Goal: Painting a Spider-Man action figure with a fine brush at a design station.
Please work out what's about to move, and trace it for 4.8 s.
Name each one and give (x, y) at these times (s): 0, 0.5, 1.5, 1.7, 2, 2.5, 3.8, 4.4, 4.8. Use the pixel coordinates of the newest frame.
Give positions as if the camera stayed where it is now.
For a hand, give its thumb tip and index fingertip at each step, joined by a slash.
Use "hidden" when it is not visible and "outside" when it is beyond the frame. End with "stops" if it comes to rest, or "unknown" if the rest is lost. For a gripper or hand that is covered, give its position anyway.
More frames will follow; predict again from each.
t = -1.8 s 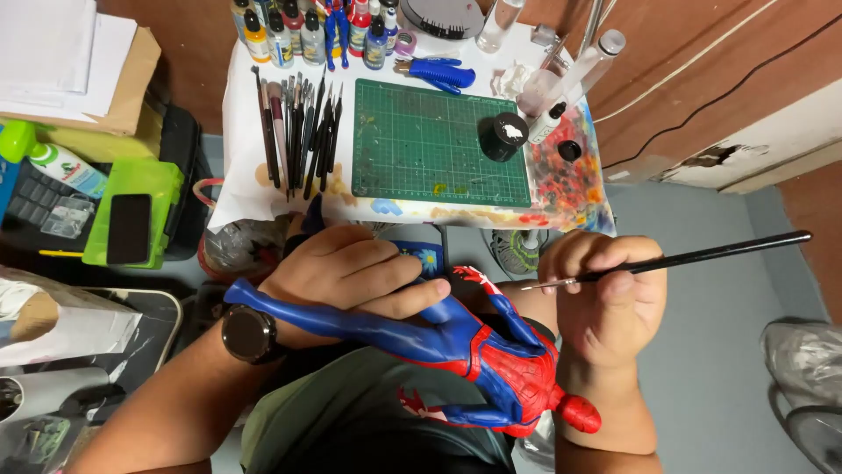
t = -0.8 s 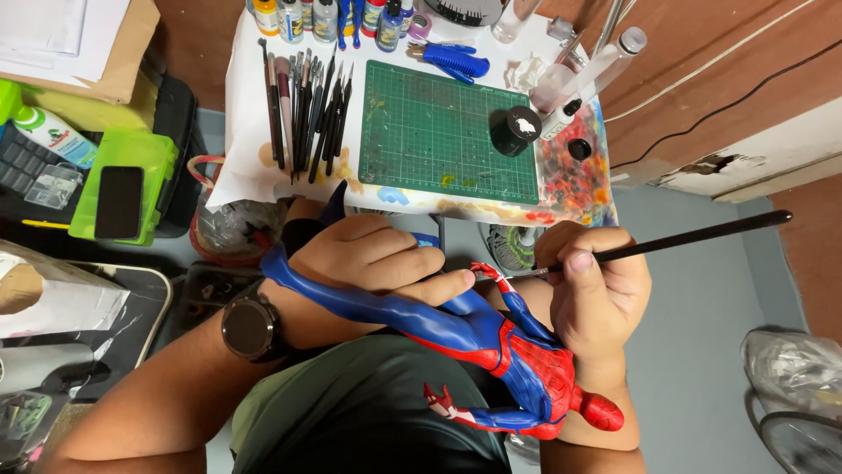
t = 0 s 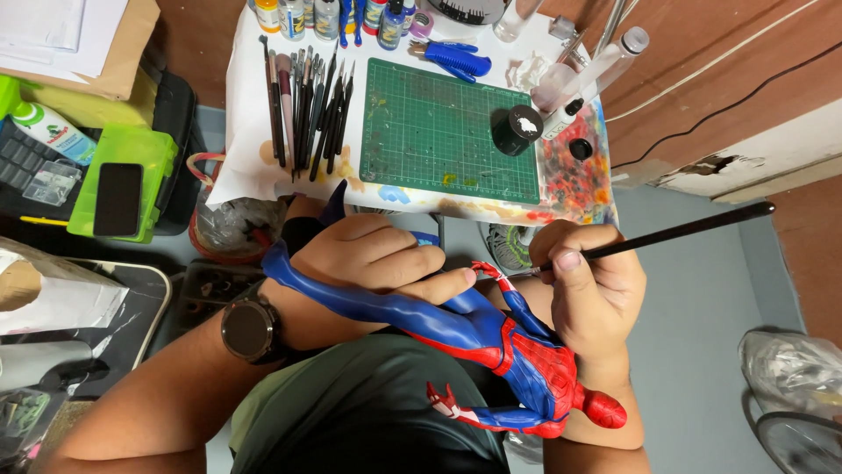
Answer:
large Spider-Man action figure: (489, 338) (489, 338) (489, 338) (490, 338) (490, 339) (490, 339) (489, 340) (487, 340) (483, 354)
left hand: (454, 306)/(470, 271) (455, 305)/(473, 273) (460, 302)/(479, 265) (462, 300)/(478, 266) (458, 300)/(478, 266) (456, 306)/(476, 268) (458, 297)/(478, 269) (453, 309)/(470, 272) (452, 318)/(465, 290)
right hand: (567, 253)/(563, 267) (562, 253)/(559, 266) (565, 251)/(560, 266) (567, 251)/(561, 262) (572, 253)/(566, 265) (567, 254)/(561, 266) (576, 251)/(573, 264) (580, 247)/(575, 258) (600, 250)/(585, 265)

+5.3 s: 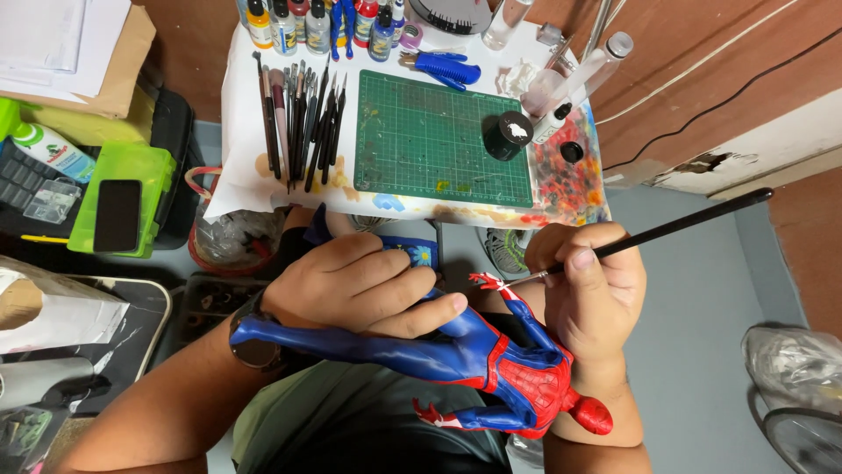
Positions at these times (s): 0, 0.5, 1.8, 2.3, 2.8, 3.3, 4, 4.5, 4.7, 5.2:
large Spider-Man action figure: (476, 358) (476, 358) (475, 356) (461, 368) (440, 297) (436, 280) (448, 239) (477, 275) (487, 285) (499, 317)
fine black-handled paintbrush: (637, 240) (644, 243) (648, 244) (686, 255) (627, 183) (576, 139) (754, 293) (574, 430) (562, 432) (541, 435)
left hand: (439, 298)/(462, 295) (440, 299)/(462, 296) (440, 296)/(462, 293) (409, 297)/(451, 330) (399, 291)/(423, 254) (373, 256)/(416, 236) (395, 208)/(406, 203) (426, 254)/(427, 235) (428, 261)/(434, 247) (448, 306)/(447, 304)
right hand: (580, 252)/(572, 268) (587, 255)/(577, 267) (595, 252)/(581, 260) (682, 252)/(659, 241) (593, 169)/(594, 166) (554, 135)/(554, 132) (776, 326)/(748, 313) (572, 439)/(578, 425) (559, 444)/(560, 427) (546, 451)/(555, 444)

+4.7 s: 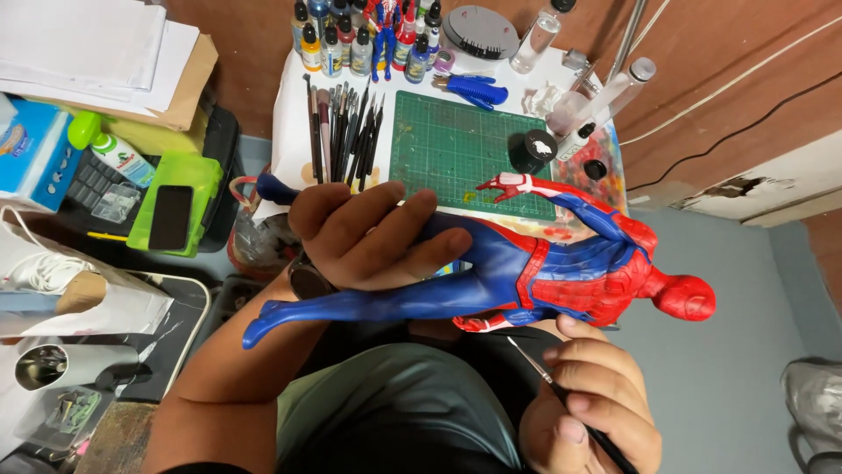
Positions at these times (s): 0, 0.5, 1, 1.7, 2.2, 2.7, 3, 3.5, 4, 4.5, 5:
large Spider-Man action figure: (510, 270) (521, 298) (524, 303) (523, 302) (524, 301) stops
fine black-handled paintbrush: (579, 411) (558, 417) (557, 419) (559, 417) (559, 416) stops
left hand: (457, 248)/(463, 233) (473, 290)/(474, 280) (482, 299)/(479, 290) (479, 300)/(482, 284) (476, 296)/(485, 282) (479, 300)/(484, 282) (480, 299)/(486, 281) (482, 298)/(486, 281) (485, 298)/(488, 280) stops
right hand: (576, 420)/(577, 408) (563, 431)/(572, 427) (559, 427)/(564, 423) (558, 420)/(561, 414) (559, 418)/(561, 412) (556, 420)/(560, 413) (559, 423)/(560, 415) (563, 421)/(568, 414) (563, 420)/(564, 413) (567, 423)/(574, 419) (564, 428)/(572, 420)

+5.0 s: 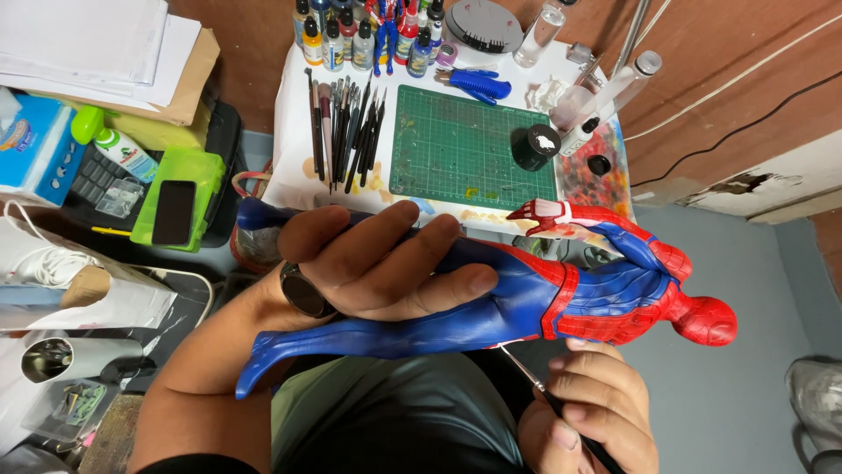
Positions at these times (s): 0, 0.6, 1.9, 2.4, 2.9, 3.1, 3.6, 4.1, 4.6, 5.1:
large Spider-Man action figure: (531, 294) (532, 291) (381, 233) (331, 288) (286, 338) (337, 216) (503, 163) (526, 161) (521, 150) (513, 145)
fine black-handled paintbrush: (567, 415) (567, 414) (675, 388) (534, 319) (511, 292) (545, 280) (572, 310) (564, 318) stops
left hand: (491, 290)/(487, 276) (487, 293)/(486, 270) (336, 235)/(339, 218) unknown
right hand: (565, 424)/(574, 416) (566, 421)/(570, 415) (640, 376)/(629, 365) (509, 324)/(511, 326) (493, 295)/(490, 298) (530, 276)/(528, 278) (569, 304)/(565, 305) (561, 309)/(557, 309) stops

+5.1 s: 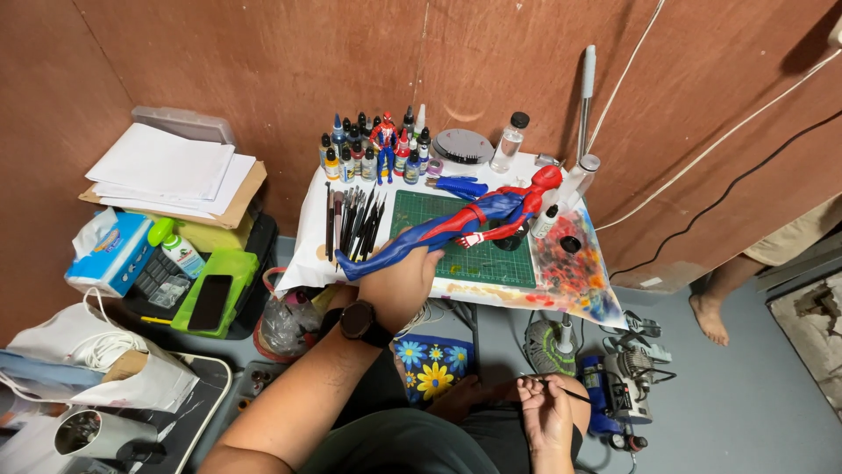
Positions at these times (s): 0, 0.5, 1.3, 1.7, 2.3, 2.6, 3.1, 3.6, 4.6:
large Spider-Man action figure: (464, 221) (453, 200) (514, 131) (504, 139) (503, 138) (504, 137) (512, 134) (507, 131) (498, 122)
fine black-handled paintbrush: (556, 387) (572, 354) (568, 219) (567, 226) (565, 222) (567, 217) (570, 220) (572, 227) (583, 232)
left hand: (438, 251)/(432, 247) (440, 222)/(437, 217) (502, 146)/(498, 125) (492, 153)/(488, 131) (487, 155)/(482, 129) (484, 158)/(480, 131) (485, 156)/(481, 128) (491, 153)/(483, 132) (491, 151)/(494, 158)
right hand: (550, 380)/(548, 380) (567, 351)/(569, 349) (553, 207)/(542, 213) (552, 214)/(544, 220) (550, 212)/(541, 217) (551, 208)/(540, 213) (556, 212)/(544, 215) (559, 219)/(549, 221) (573, 222)/(562, 224)

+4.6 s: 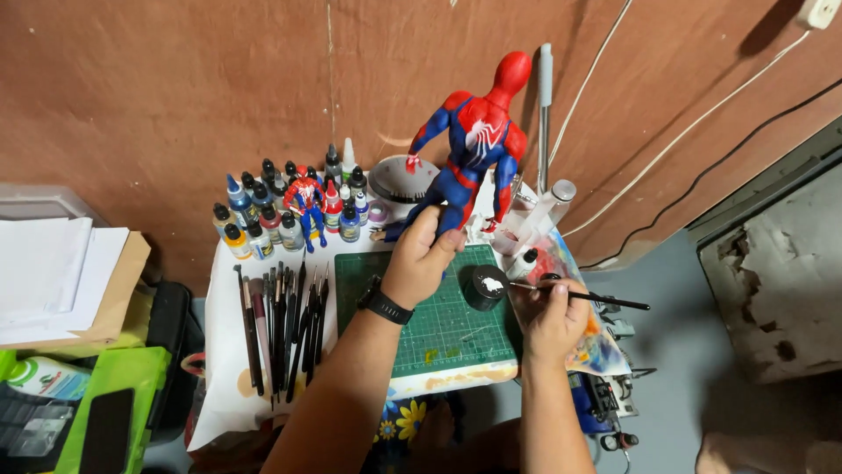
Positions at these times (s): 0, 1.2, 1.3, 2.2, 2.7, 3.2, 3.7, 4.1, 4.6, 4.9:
large Spider-Man action figure: (459, 184) (433, 173) (431, 172) (430, 174) (428, 178) (436, 178) (442, 178) (444, 183) (428, 185) (431, 188)
left hand: (458, 226)/(461, 233) (419, 206)/(427, 208) (419, 203)/(427, 205) (423, 207)/(429, 216) (433, 209)/(431, 219) (429, 210)/(433, 219) (424, 207)/(433, 214) (430, 215)/(430, 200) (409, 210)/(421, 203) (422, 213)/(420, 201)

